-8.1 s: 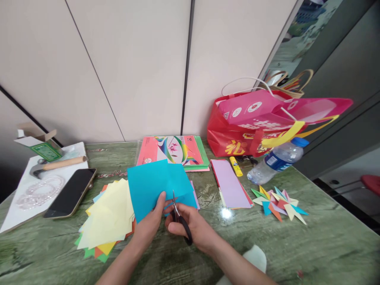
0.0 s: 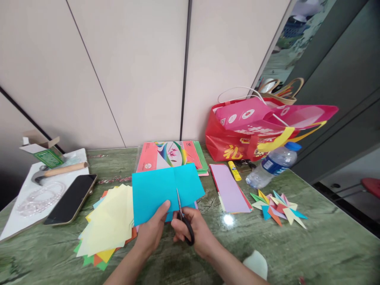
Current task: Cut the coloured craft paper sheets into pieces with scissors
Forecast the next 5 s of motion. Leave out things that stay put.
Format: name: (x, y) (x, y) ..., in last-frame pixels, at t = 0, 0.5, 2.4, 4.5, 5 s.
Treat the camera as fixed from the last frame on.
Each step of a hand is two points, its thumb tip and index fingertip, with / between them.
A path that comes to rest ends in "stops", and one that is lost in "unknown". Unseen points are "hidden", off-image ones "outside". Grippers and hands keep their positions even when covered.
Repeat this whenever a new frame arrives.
black-handled scissors: (182, 217) (182, 216) (178, 218) hidden (246, 257)
blue paper sheet: (166, 191) (169, 190) (109, 212) stops
smartphone: (71, 199) (71, 199) (67, 199) (60, 204) (59, 204)
left hand: (171, 201)/(165, 193) (170, 198)/(170, 193) (90, 183)/(71, 183) (54, 207)/(44, 209) unknown
right hand: (172, 221)/(177, 226) (174, 218)/(176, 223) (165, 229)/(170, 223) unknown

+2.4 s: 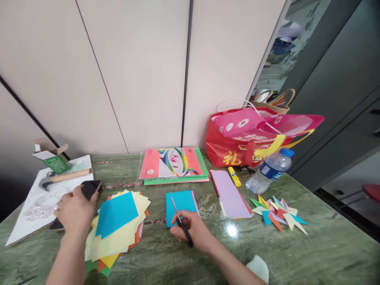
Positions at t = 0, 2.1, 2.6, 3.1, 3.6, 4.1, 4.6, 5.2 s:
black-handled scissors: (180, 222) hidden (242, 248) (183, 213) (185, 211) (196, 209) (194, 227) (204, 201)
blue paper sheet: (180, 206) (180, 206) (180, 206) (180, 206) (177, 208) (176, 205) (172, 206) (174, 189)
smartphone: (78, 201) (71, 206) stops
left hand: (98, 188)/(79, 187) (62, 211)/(51, 213) unknown

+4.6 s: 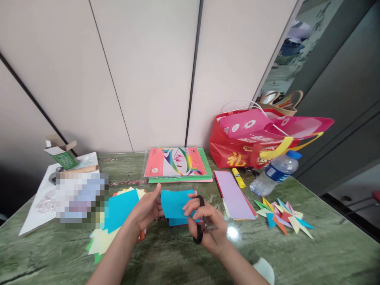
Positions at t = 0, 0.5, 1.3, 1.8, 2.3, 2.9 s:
black-handled scissors: (201, 223) (209, 199) (207, 196) (206, 196) (210, 193) (178, 218)
blue paper sheet: (178, 203) (179, 186) (178, 180) (171, 185) (172, 183) (154, 180)
left hand: (165, 185)/(171, 195) (166, 188)/(157, 175) (158, 188)/(123, 177) (172, 200)/(167, 191) (171, 193)/(173, 201) (161, 185)/(162, 186)
right hand: (190, 218)/(194, 222) (200, 192)/(197, 185) (196, 193)/(199, 188) (194, 195)/(196, 188) (199, 190)/(202, 186) (168, 230)/(168, 215)

